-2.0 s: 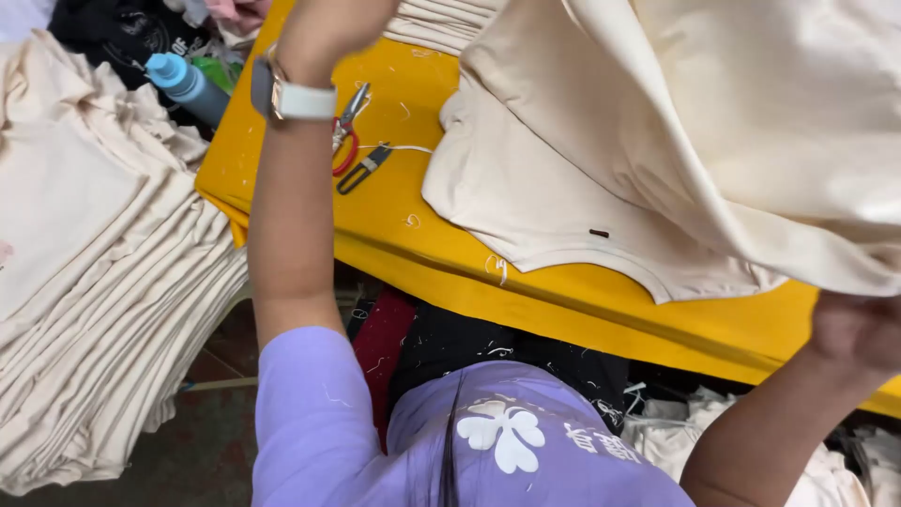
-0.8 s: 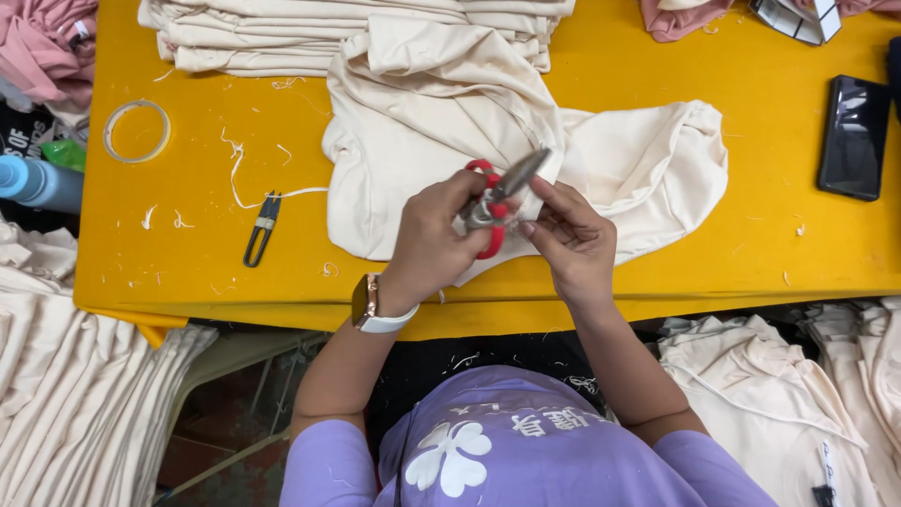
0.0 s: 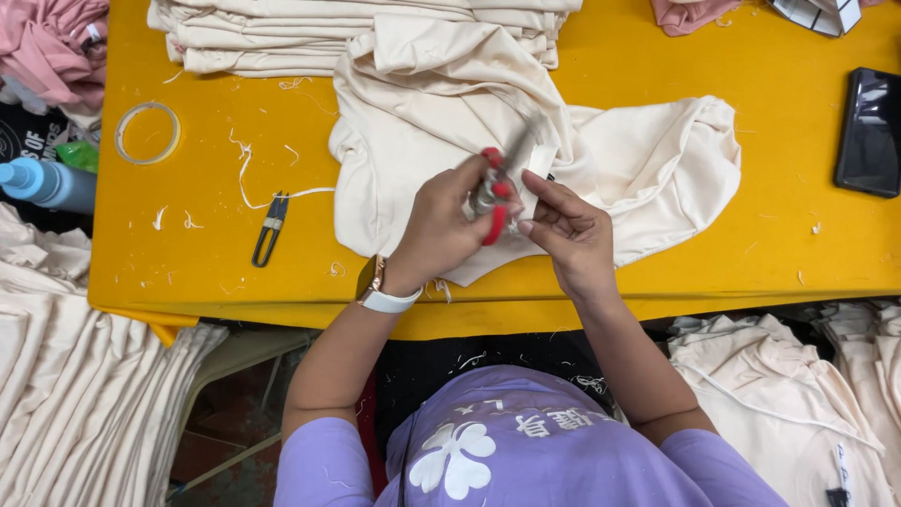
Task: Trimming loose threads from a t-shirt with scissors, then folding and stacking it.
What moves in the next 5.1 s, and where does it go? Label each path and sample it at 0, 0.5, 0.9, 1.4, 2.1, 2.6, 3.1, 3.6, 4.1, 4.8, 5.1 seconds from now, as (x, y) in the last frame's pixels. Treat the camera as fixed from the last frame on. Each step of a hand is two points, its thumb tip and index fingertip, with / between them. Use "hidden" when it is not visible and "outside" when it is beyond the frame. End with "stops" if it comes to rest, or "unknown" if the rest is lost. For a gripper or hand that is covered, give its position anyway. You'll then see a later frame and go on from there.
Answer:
red-handled scissors: (501, 180) (436, 171) (450, 218) (473, 233) (508, 243) (509, 247) (510, 248) (505, 255) (506, 257) (513, 258) (515, 259)
left hand: (516, 209)/(506, 184) (480, 199)/(471, 172) (415, 241)/(437, 205) (467, 273)/(467, 231) (496, 279)/(500, 240) (491, 286)/(502, 245) (492, 289)/(500, 252) (490, 293)/(494, 253) (492, 290)/(501, 255) (496, 294)/(502, 257) (497, 296)/(504, 262)
right hand: (521, 227)/(533, 179) (522, 223)/(536, 172) (524, 223)/(540, 164) (547, 211)/(574, 146) (551, 222)/(590, 166) (551, 222)/(589, 168) (550, 224)/(588, 169) (554, 228)/(593, 167) (552, 230)/(590, 172) (547, 234)/(581, 177) (552, 228)/(580, 184)

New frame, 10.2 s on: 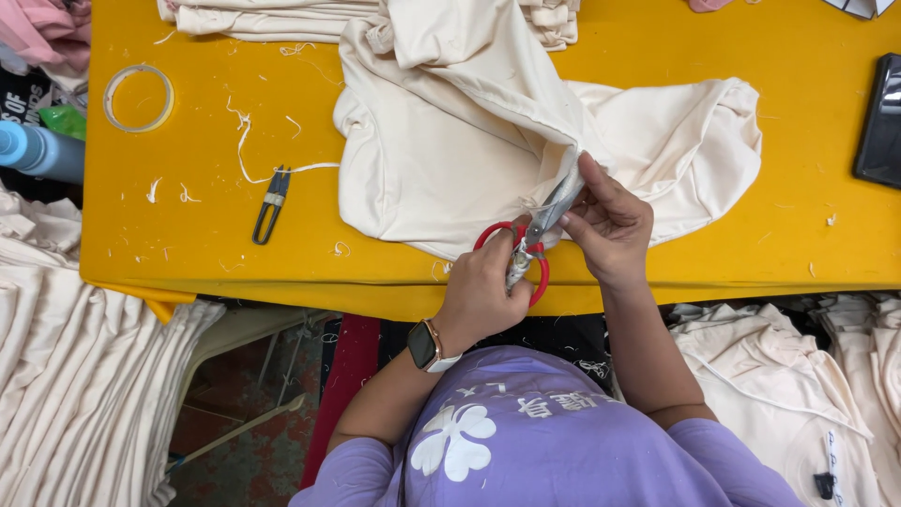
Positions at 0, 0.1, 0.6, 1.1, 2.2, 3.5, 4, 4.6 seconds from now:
red-handled scissors: (529, 237) (530, 237) (530, 235) (520, 235) (512, 238) (506, 241) (512, 231) (512, 231)
left hand: (515, 281)/(518, 246) (514, 282)/(520, 247) (518, 281)/(520, 244) (511, 280)/(512, 252) (504, 278)/(506, 256) (494, 282)/(497, 257) (499, 276)/(499, 250) (502, 276)/(502, 252)
right hand: (560, 216)/(589, 162) (561, 216)/(589, 164) (554, 216)/(583, 163) (542, 214)/(569, 161) (543, 209)/(566, 162) (547, 204)/(573, 153) (537, 211)/(570, 153) (539, 212)/(568, 156)

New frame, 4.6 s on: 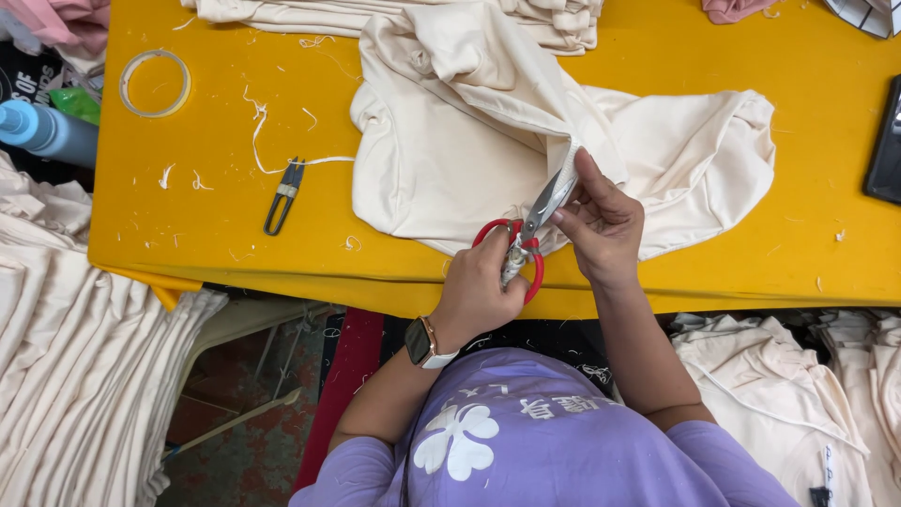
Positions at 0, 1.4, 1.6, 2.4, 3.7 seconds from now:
red-handled scissors: (525, 232) (509, 244) (508, 246) (515, 237) (519, 235)
left hand: (513, 277)/(514, 253) (501, 283)/(505, 273) (499, 283)/(498, 270) (506, 279)/(506, 261) (511, 279)/(507, 259)
right hand: (552, 215)/(585, 160) (547, 208)/(554, 148) (543, 209)/(564, 149) (544, 208)/(570, 155) (543, 215)/(570, 156)

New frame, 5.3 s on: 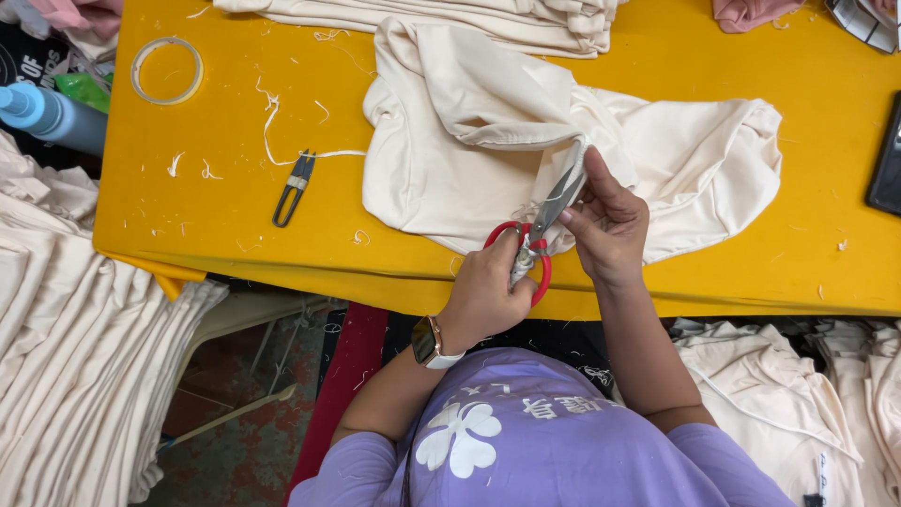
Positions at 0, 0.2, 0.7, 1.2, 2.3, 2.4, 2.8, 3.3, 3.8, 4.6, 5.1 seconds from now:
cream t-shirt: (541, 144) (540, 144) (540, 142) (572, 134) (576, 157) (578, 158) (575, 158) (572, 158) stops
red-handled scissors: (534, 235) (529, 236) (471, 186) (714, 1) (541, 258) (539, 254) (550, 260) (554, 262) (566, 256) (562, 254) (569, 250)
left hand: (521, 281)/(525, 256) (517, 281)/(525, 261) (493, 212)/(491, 184) (701, 16)/outside (547, 297)/(536, 266) (533, 295)/(531, 263) (530, 295)/(537, 266) (533, 297)/(543, 271) (545, 295)/(552, 267) (543, 294)/(551, 276) (551, 293)/(558, 271)
right hand: (559, 214)/(593, 154) (564, 210)/(592, 157) (571, 215)/(590, 156) (593, 231)/(608, 179) (599, 227)/(639, 183) (599, 231)/(640, 185) (596, 237)/(640, 187) (599, 237)/(641, 191) (596, 237)/(639, 188) (601, 229)/(631, 194) (586, 239)/(623, 192)

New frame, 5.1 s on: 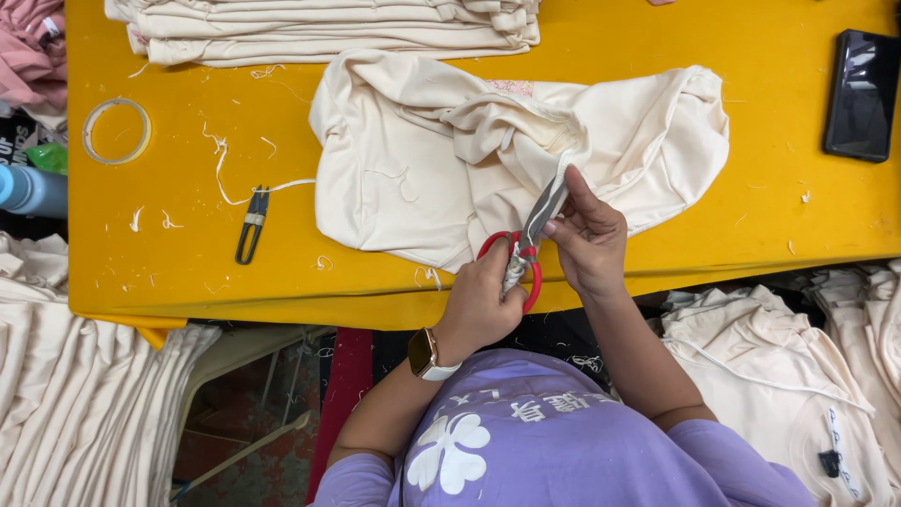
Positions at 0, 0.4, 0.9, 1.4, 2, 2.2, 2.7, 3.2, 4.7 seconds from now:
red-handled scissors: (524, 244) (523, 244) (515, 245) (517, 231) (511, 230) (512, 226) (507, 224) (507, 222) (490, 222)
left hand: (513, 288)/(517, 266) (514, 289)/(513, 262) (507, 286)/(510, 266) (513, 278)/(509, 252) (510, 275)/(502, 249) (508, 272)/(505, 243) (508, 265)/(502, 241) (511, 259)/(503, 239) (497, 264)/(511, 224)
right hand: (543, 229)/(570, 178) (544, 224)/(570, 176) (549, 209)/(564, 169) (539, 209)/(566, 146) (534, 203)/(560, 143) (531, 205)/(559, 143) (523, 214)/(553, 155) (523, 212)/(550, 156) (517, 214)/(529, 170)

